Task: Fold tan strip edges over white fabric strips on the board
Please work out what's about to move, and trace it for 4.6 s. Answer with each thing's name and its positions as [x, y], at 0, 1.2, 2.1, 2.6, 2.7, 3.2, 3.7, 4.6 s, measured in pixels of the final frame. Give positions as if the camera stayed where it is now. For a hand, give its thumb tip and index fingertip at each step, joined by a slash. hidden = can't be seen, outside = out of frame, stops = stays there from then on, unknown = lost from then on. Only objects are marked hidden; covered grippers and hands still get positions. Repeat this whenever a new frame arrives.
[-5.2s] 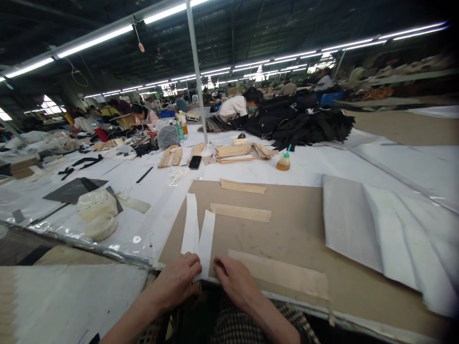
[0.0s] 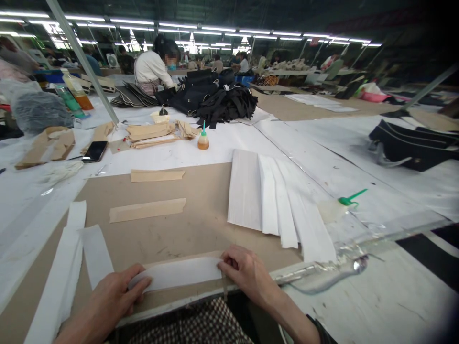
left hand: [151, 277]/[142, 292] [133, 281]/[127, 289] [131, 284]/[128, 286] [128, 302]/[155, 285] [126, 304]/[154, 285] [125, 307]/[155, 286] [124, 307]/[156, 285] [212, 278]/[218, 282]
right hand: [223, 262]/[225, 269] [216, 265]/[223, 268] [221, 262]/[221, 257] [231, 268]/[211, 267] [234, 266]/[216, 266] [161, 312]/[161, 285] [196, 318]/[212, 270] [236, 274]/[225, 265]

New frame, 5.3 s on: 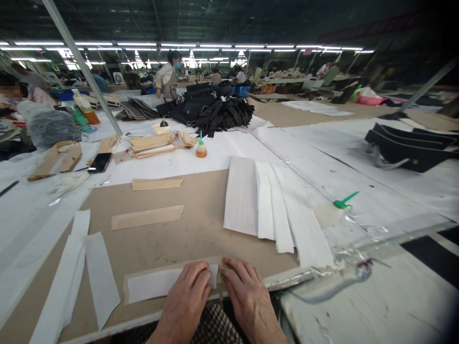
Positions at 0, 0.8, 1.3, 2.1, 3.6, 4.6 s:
left hand: [206, 283]/[213, 280] [143, 307]/[147, 288] [138, 314]/[147, 295] [128, 309]/[143, 290] [130, 309]/[143, 291] [208, 292]/[216, 279]
right hand: [232, 279]/[219, 270] [216, 264]/[216, 272] [217, 263]/[217, 270] [217, 268]/[209, 267] [210, 299]/[216, 270] [238, 284]/[219, 277]

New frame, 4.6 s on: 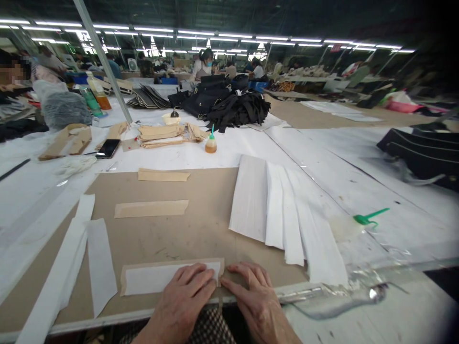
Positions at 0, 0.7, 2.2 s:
left hand: [208, 296]/[217, 283] [208, 297]/[217, 281] [207, 287]/[214, 282]
right hand: [240, 291]/[221, 281] [239, 291]/[218, 277] [232, 289]/[215, 273]

